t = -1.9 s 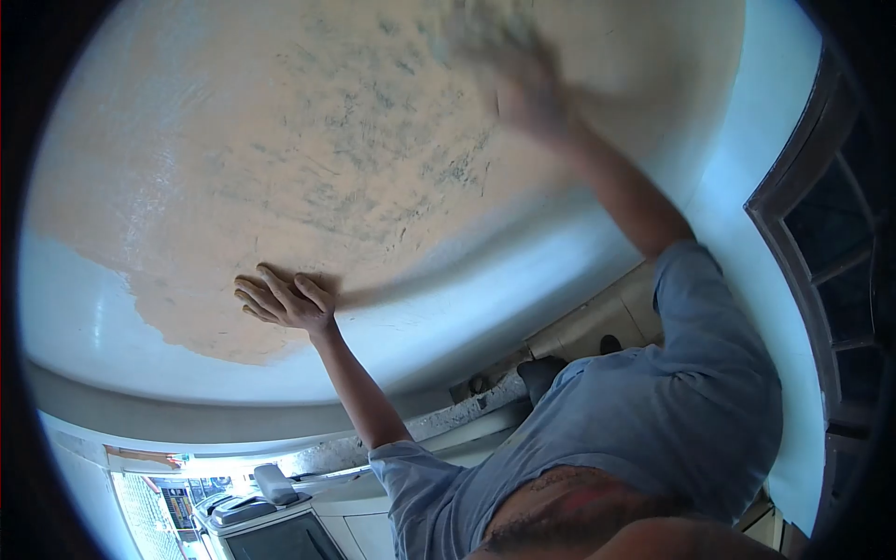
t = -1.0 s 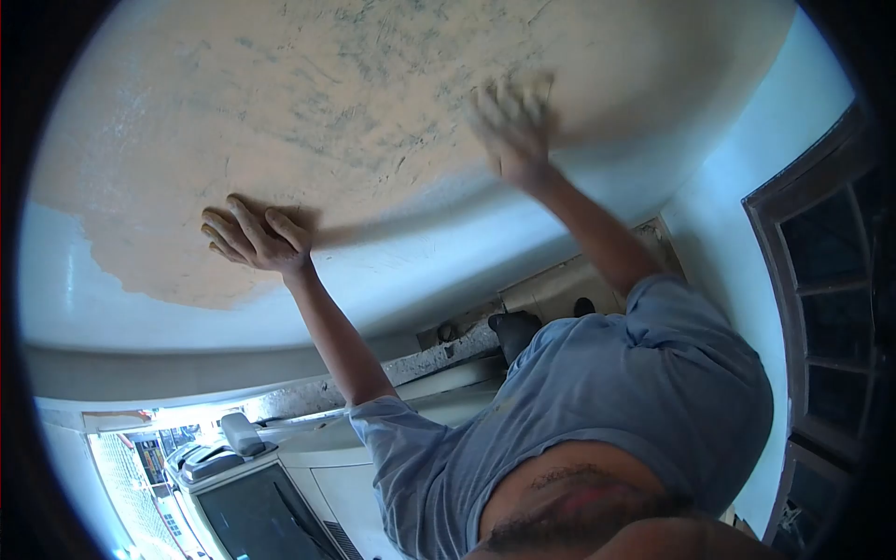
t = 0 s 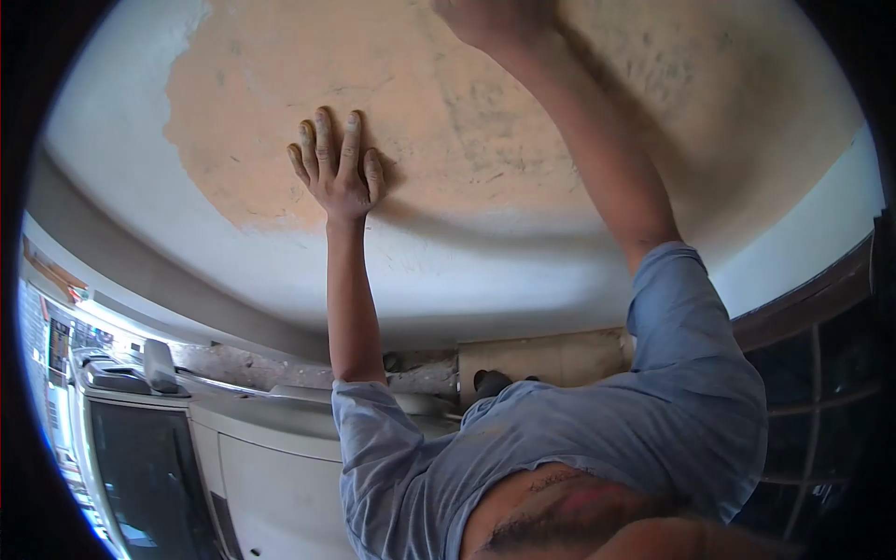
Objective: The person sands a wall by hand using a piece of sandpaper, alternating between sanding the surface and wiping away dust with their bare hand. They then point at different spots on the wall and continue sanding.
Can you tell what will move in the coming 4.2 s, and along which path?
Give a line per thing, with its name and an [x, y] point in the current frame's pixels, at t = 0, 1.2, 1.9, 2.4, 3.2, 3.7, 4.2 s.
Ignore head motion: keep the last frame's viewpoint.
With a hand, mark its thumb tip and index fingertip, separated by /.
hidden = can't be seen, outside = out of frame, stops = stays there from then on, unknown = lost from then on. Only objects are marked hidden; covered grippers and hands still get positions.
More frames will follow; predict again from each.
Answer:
piece of brown sandpaper: hidden [515, 271] [466, 224] [389, 146] stops
left hand: [368, 148]/[348, 113] [521, 268]/[523, 259] [470, 229]/[473, 220] [391, 167]/[393, 133] stops
right hand: [441, 2]/outside [526, 256]/[519, 234] [562, 251]/[561, 227] [593, 242]/[586, 231] unknown

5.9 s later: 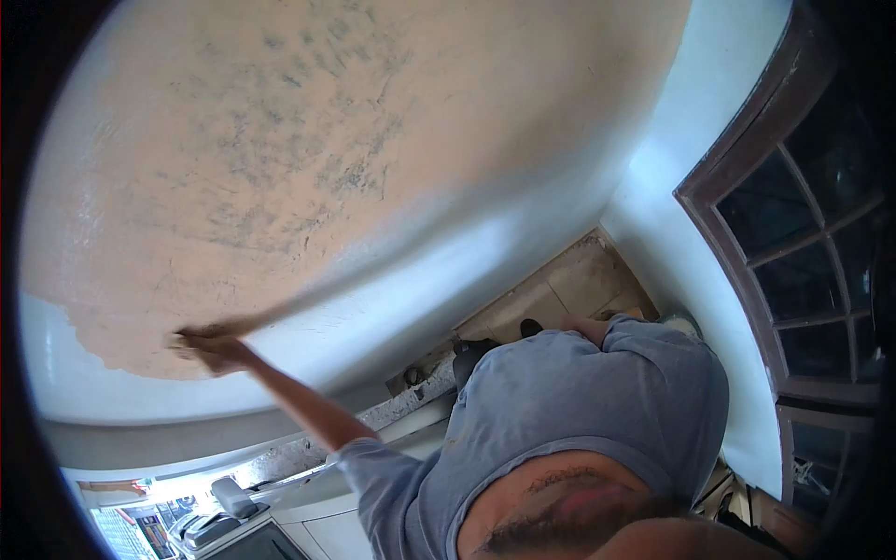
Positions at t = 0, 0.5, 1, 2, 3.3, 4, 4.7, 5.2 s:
piece of brown sandpaper: [190, 343] [254, 307] [311, 302] [253, 370] [497, 184] [515, 202] [470, 110] [416, 156]
left hand: [189, 332]/[173, 335] [265, 300]/[248, 299] [323, 298]/[309, 292] [261, 363]/[248, 353] [450, 279]/[442, 252] [283, 256]/[238, 243] [243, 263]/[194, 269] [241, 267]/[194, 271]
right hand: [568, 325]/[570, 325] [549, 302]/[550, 303] [568, 322]/[571, 322] [548, 298]/[546, 296] [512, 192]/[511, 183] [530, 195]/[517, 183] [467, 121]/[454, 101] [421, 161]/[401, 148]

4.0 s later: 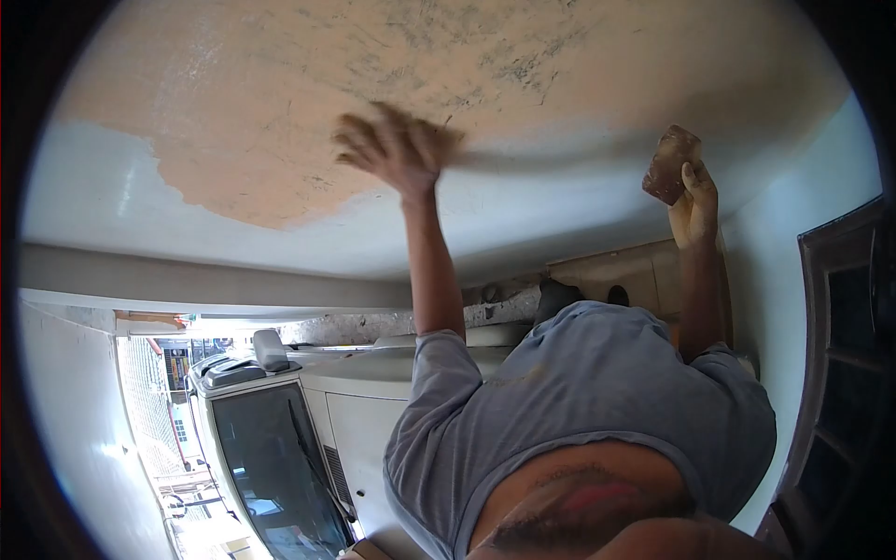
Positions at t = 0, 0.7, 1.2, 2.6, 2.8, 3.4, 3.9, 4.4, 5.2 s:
piece of brown sandpaper: [671, 164] [657, 54] [594, 74] outside hidden hidden hidden [708, 20] hidden
left hand: [420, 127]/[373, 101] [372, 122]/[314, 116] stops
right hand: [688, 164]/[677, 147] [651, 63]/[643, 38] [597, 81]/[581, 60] outside unknown

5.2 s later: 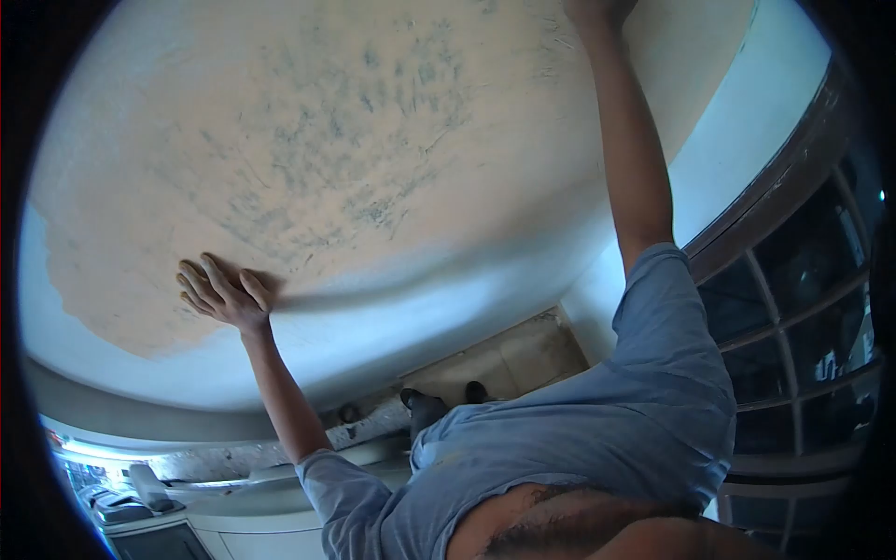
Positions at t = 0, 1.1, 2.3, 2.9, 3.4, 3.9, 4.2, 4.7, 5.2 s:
piece of brown sandpaper: hidden outside outside [564, 20] [543, 46] [490, 152] [505, 85] hidden hidden
left hand: [241, 269]/[201, 253] [263, 259]/[227, 237] stops
right hand: outside outside outside outside [521, 65]/[515, 35] [474, 173]/[463, 146] [484, 68]/[485, 26] [572, 35]/[579, 0] [579, 75]/[582, 65]

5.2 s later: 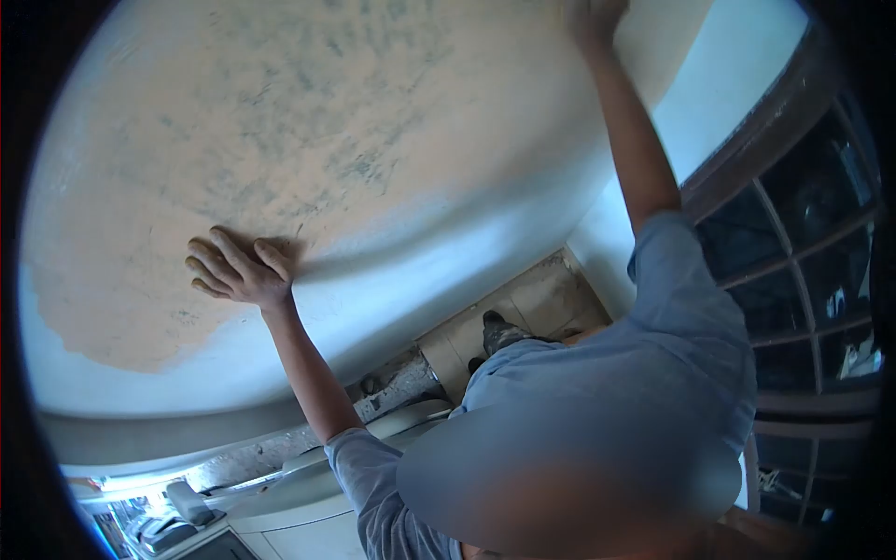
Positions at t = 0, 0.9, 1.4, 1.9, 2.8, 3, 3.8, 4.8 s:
piece of brown sandpaper: hidden [475, 147] [467, 16] [433, 87] [396, 185] [375, 172] [236, 91] hidden
left hand: [258, 241]/[211, 229] [257, 240]/[212, 228] [255, 242]/[211, 230] [254, 241]/[212, 229] [255, 246]/[219, 228] [254, 242]/[217, 226] [231, 264]/[200, 243] [207, 293]/[183, 275]
right hand: [562, 3]/outside [456, 155]/[444, 139] [433, 31]/outside unknown

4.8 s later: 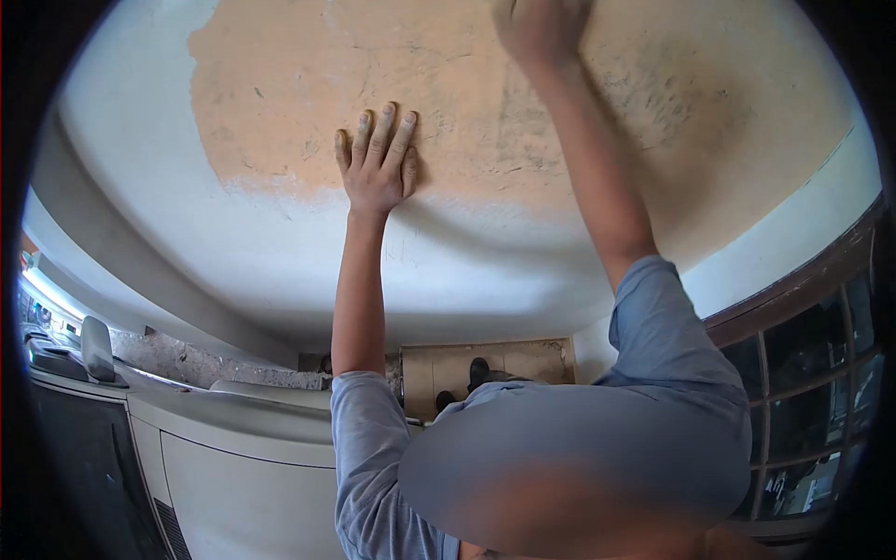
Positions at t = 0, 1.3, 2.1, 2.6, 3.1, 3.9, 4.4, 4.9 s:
piece of brown sandpaper: hidden [642, 55] [625, 196] [673, 192] [707, 145] [602, 186] [550, 196] [487, 85]
left hand: [405, 146]/[406, 113] [388, 150]/[387, 118] [392, 150]/[385, 119] [387, 148]/[380, 117] [388, 148]/[381, 117] [389, 152]/[382, 120] stops
right hand: outside [618, 57]/[626, 29] [616, 188]/[623, 169] [673, 180]/[681, 161] [696, 151]/[706, 132] [583, 191]/[588, 171] [531, 200]/[525, 189] [466, 105]/[454, 91]

